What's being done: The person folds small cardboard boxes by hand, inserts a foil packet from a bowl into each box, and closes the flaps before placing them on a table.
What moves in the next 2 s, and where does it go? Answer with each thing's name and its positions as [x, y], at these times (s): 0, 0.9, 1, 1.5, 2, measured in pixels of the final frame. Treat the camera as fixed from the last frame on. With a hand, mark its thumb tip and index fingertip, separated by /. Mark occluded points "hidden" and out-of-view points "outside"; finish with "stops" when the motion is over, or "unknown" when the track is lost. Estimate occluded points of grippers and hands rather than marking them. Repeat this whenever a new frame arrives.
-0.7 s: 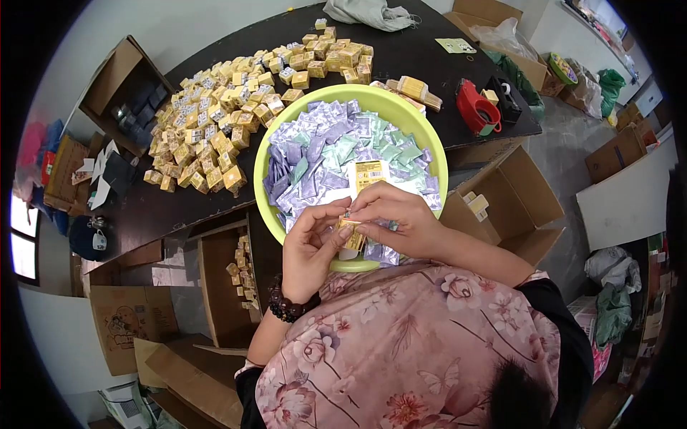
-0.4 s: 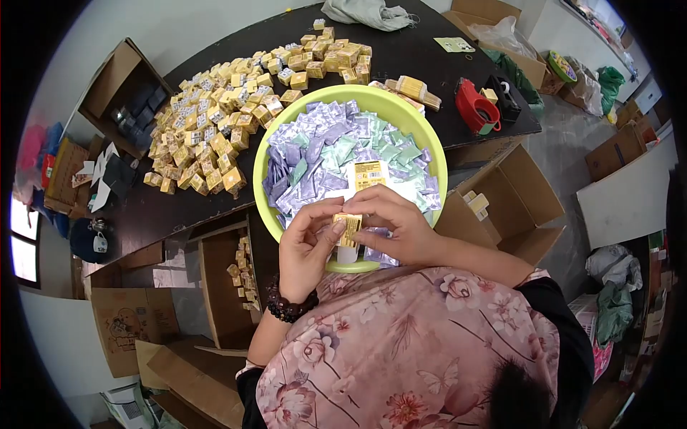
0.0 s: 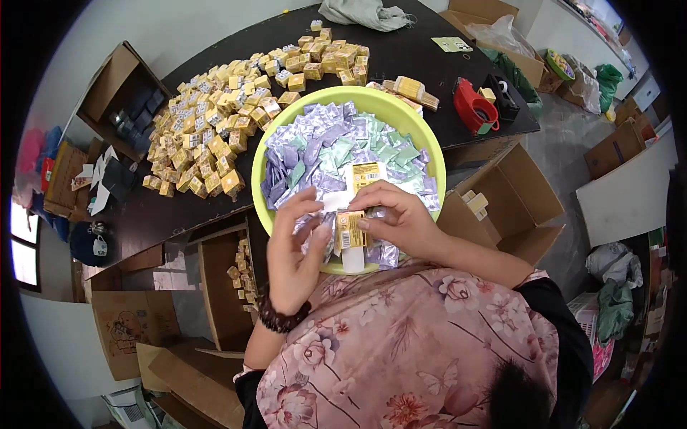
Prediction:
small yellow cardboard box: [351, 228] [361, 200] [358, 198] [353, 222] [333, 214]
left hand: [329, 225]/[320, 207] outside [229, 428]/[307, 428] [341, 224]/[349, 204] [320, 224]/[331, 198]
right hand: [361, 224]/[350, 208] [369, 195]/[365, 180] [367, 195]/[362, 178] [384, 172]/[371, 156] [412, 155]/[403, 144]

